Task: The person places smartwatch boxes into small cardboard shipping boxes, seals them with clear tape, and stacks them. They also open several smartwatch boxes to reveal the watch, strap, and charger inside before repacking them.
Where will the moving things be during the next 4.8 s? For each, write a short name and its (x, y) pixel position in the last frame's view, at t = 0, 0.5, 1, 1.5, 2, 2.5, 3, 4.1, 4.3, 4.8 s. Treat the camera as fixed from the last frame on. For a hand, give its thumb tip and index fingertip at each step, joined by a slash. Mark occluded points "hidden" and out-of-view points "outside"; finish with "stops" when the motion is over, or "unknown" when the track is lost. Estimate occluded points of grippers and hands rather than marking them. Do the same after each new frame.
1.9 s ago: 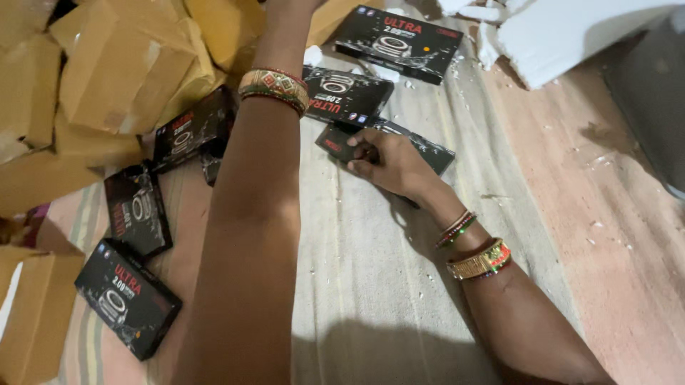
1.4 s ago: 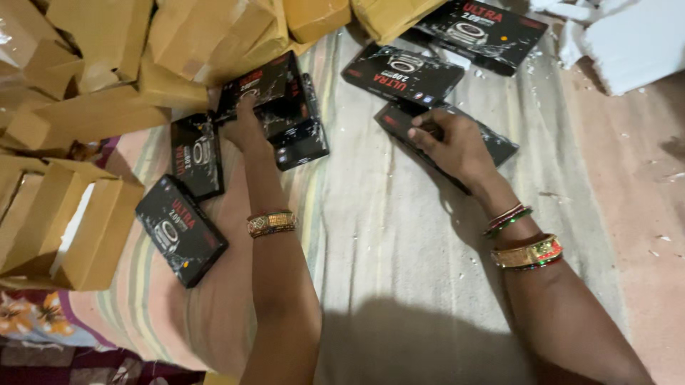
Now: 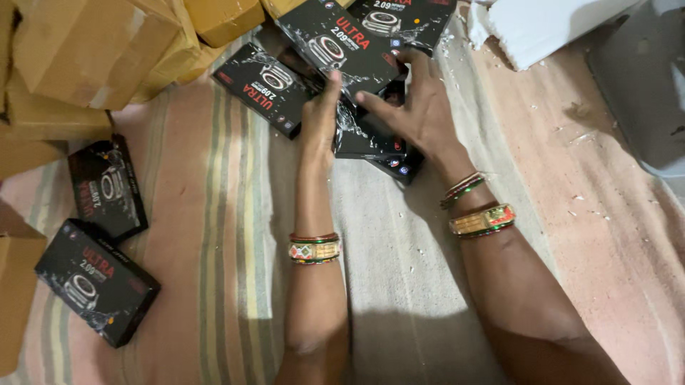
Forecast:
black ULTRA smartwatch box (lid): (337, 45) (414, 25) (457, 76) (455, 73) (454, 70) (458, 78) (450, 69) (501, 58) (530, 59) (542, 69)
black ULTRA smartwatch box: (366, 126) (349, 72) (294, 73) stops
black ULTRA smartwatch box: (260, 86) (272, 98) stops
white plastic watch tray: hidden hidden hidden hidden hidden (448, 101) (432, 85) (418, 92) (407, 89) (463, 102)
square smartwatch body: hidden hidden hidden hidden hidden hidden hidden (384, 49) (377, 42) (436, 63)
black watch strap with holes: hidden hidden hidden hidden hidden hidden hidden (436, 89) (427, 88) (439, 106)
white charger cable: hidden hidden hidden hidden hidden hidden hidden (416, 102) (407, 98) (434, 117)
white paper leaflet: hidden hidden hidden hidden hidden hidden hidden (473, 86) (503, 72) hidden
left hand: (342, 77)/(350, 85) (326, 85)/(308, 70) (360, 75)/(336, 53) (436, 109)/(431, 83) (438, 102)/(438, 88) (439, 97)/(444, 84) (426, 99)/(440, 88) (388, 85)/(404, 74) (384, 87)/(402, 68) (510, 122)/(443, 53)
right hand: (364, 101)/(400, 58) (424, 59)/(451, 34) (457, 140)/(500, 100) (456, 122)/(482, 75) (460, 116)/(477, 76) (467, 110)/(475, 81) (460, 108)/(457, 83) (533, 51)/(485, 61) (569, 51)/(527, 48) (510, 103)/(548, 60)

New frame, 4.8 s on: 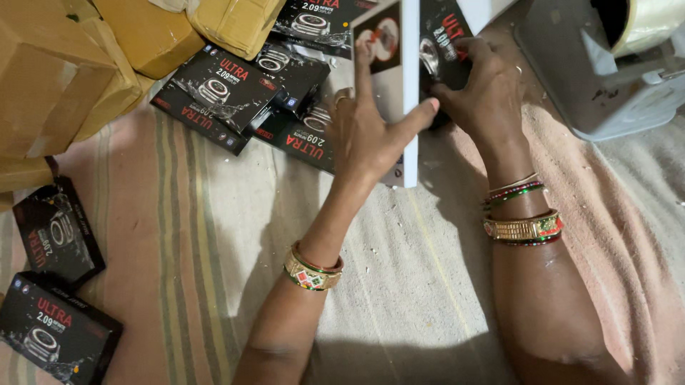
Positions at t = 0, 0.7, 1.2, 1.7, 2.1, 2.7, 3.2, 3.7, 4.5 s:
black ULTRA smartwatch box (lid): (444, 53) (420, 56) stops
white plastic watch tray: (387, 94) (311, 86) (321, 89) (321, 88) (321, 90) (329, 90) (424, 125) (430, 132) (313, 89)
square smartwatch body: (355, 58) (437, 75) (440, 79) (472, 67) (473, 68) (455, 84) (443, 47) (422, 69) (277, 39)
black watch strap with holes: (365, 100) (386, 123) stops
black ribbed watch strap with buckle: (362, 98) (376, 114) stops
white charger cable: (359, 114) (401, 139) stops
left hand: (433, 107)/(359, 47) (275, 87)/(326, 48) (276, 77)/(339, 53) (277, 77)/(336, 49) (278, 77)/(338, 49) (282, 77)/(344, 52) (390, 104)/(447, 106) (398, 104)/(449, 100) (268, 76)/(327, 49)
right hand: (435, 87)/(462, 41) (444, 79)/(449, 55) (426, 92)/(439, 72) (564, 5)/(457, 4) outside (451, 39)/(436, 60) (462, 34)/(481, 23) (434, 57)/(438, 42) (402, 113)/(408, 107)

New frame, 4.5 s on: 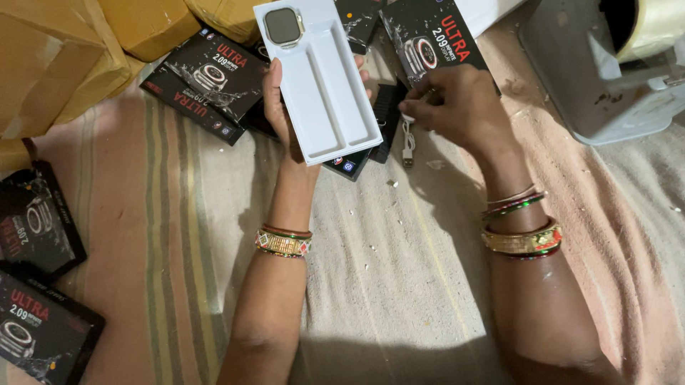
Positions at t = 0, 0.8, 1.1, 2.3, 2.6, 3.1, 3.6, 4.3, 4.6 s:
black ULTRA smartwatch box (lid): (433, 48) (433, 48) (433, 48) (433, 48) (433, 48) (433, 48) (433, 48) (481, 23) (403, 38)
square smartwatch body: (283, 26) (293, 29) (280, 33) (278, 32) (267, 38) (273, 36) (277, 36) (267, 39) (265, 38)
black watch strap with holes: (391, 123) (377, 59) (341, 83) (328, 63) hidden hidden hidden hidden hidden
black ribbed watch strap with buckle: (381, 111) (381, 111) (381, 111) (338, 89) (331, 87) (338, 89) (340, 93) (333, 91) (332, 89)
white charger cable: (408, 137) (408, 137) (408, 137) (408, 137) (408, 137) (413, 101) (312, 112) (307, 111) (307, 108)
left hand: (272, 64)/(333, 39) (283, 71)/(334, 46) (268, 70)/(329, 43) (271, 72)/(323, 45) (259, 73)/(318, 39) (266, 68)/(326, 40) (270, 72)/(325, 45) (260, 72)/(321, 42) (260, 74)/(314, 42)
right hand: (407, 109)/(414, 103) (382, 73)/(395, 47) (379, 80)/(381, 71) (349, 100)/(353, 93) (397, 76)/(410, 81) (424, 102)/(428, 91) (364, 82)/(377, 64) (459, 68)/outside (383, 90)/(434, 19)

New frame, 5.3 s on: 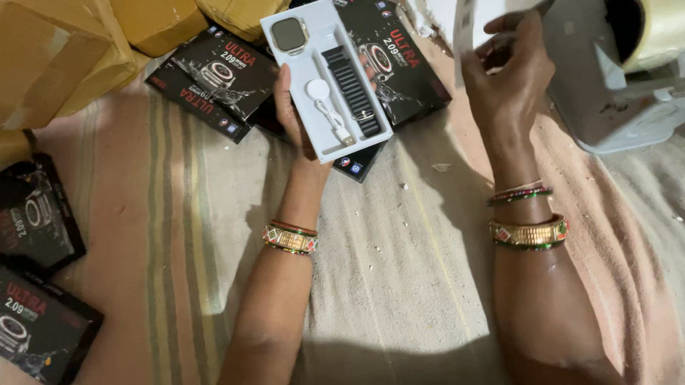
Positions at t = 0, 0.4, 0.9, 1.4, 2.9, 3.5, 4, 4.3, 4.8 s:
black ULTRA smartwatch box (lid): (394, 62) (394, 62) (392, 56) (341, 58) (398, 87) (476, 100) (421, 103) (326, 94) outside
white plastic watch tray: (326, 80) (332, 78) (329, 78) (313, 97) hidden hidden hidden hidden hidden
square smartwatch body: (288, 34) (305, 32) (288, 37) (284, 42) hidden hidden hidden hidden hidden
black ribbed watch strap with buckle: (352, 92) (361, 104) (372, 119) hidden hidden hidden hidden hidden hidden
white charger cable: (329, 109) (336, 97) (332, 107) hidden hidden hidden hidden hidden hidden
white paper leaflet: (464, 37) (344, 57) (344, 65) hidden hidden hidden hidden hidden hidden
small brown cardboard shipping box: hidden hidden hidden hidden hidden outside outside (427, 94) (427, 94)
left hand: (283, 70)/(338, 44) (303, 79)/(332, 67) (282, 69)/(337, 37) (276, 72)/(310, 46) (371, 63)/(384, 68) (456, 81)/(447, 59) (384, 91)/(381, 71) (295, 102)/(302, 79) (396, 47)/(377, 16)
right hand: (471, 51)/(495, 28) (338, 110)/(343, 96) (386, 112)/(419, 68) (350, 128)/(378, 69) (424, 83)/(423, 78) outside outside (490, 39)/outside outside

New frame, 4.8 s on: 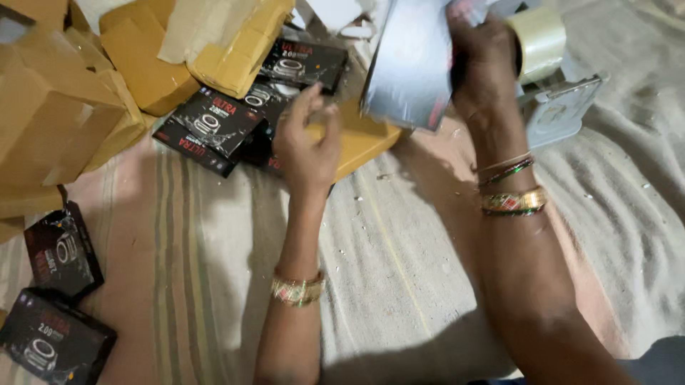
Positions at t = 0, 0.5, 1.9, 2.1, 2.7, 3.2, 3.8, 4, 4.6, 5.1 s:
black ULTRA smartwatch box (lid): (412, 59) (442, 25) outside outside (520, 1) (509, 8) (495, 14) (466, 18) (394, 37) (415, 37)
small brown cardboard shipping box: (351, 141) (344, 144) (410, 91) (409, 96) (423, 87) (423, 94) (428, 93) (419, 93) (389, 80) (412, 80)
left hand: (332, 110)/(317, 89) (393, 109)/(373, 94) (379, 18)/(399, 7) (385, 33)/(385, 57) (406, 30)/outside (399, 36)/(384, 20) (395, 36)/(389, 16) (378, 36)/(375, 15) (364, 23)/outside (359, 28)/(357, 24)
right hand: (450, 18)/(445, 13) (485, 3)/outside outside outside outside outside (530, 6)/outside (455, 33)/outside (433, 30)/outside (474, 29)/outside

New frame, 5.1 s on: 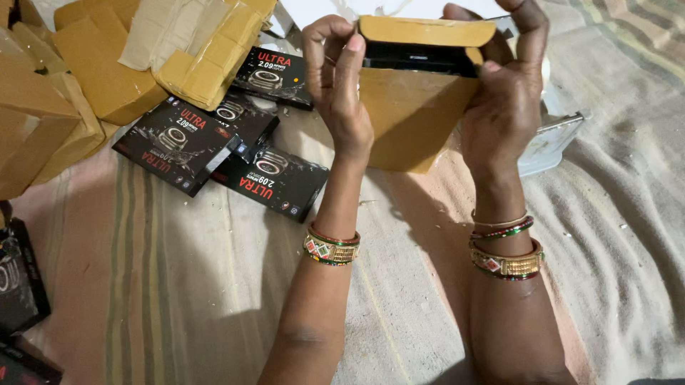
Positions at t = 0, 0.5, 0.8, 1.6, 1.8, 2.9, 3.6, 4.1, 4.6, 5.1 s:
small brown cardboard shipping box: (412, 105) (409, 105) (409, 105) (398, 110) (396, 111) (387, 113) (390, 116) (383, 114) (387, 125) (383, 128)
strip of clear tape: hidden hidden hidden hidden hidden (547, 101) (543, 115) (551, 126) (611, 131) (382, 105)
left hand: (352, 41)/(350, 35) (354, 44)/(370, 45) (366, 58)/(342, 28) (363, 64)/(365, 56) (385, 76)/(370, 58) (382, 98)/(365, 81) (384, 97)/(365, 82) (378, 94)/(360, 76) (383, 102)/(366, 79) (381, 135)/(370, 89)
right hand: (489, 57)/outside (480, 22)/(463, 24) (459, 33)/(448, 23) (413, 79)/(435, 64) (406, 78)/(425, 60) (596, 99)/(581, 103) (553, 126)/(564, 128) (553, 131)/(562, 133) (611, 125)/(630, 129) (398, 96)/(406, 96)

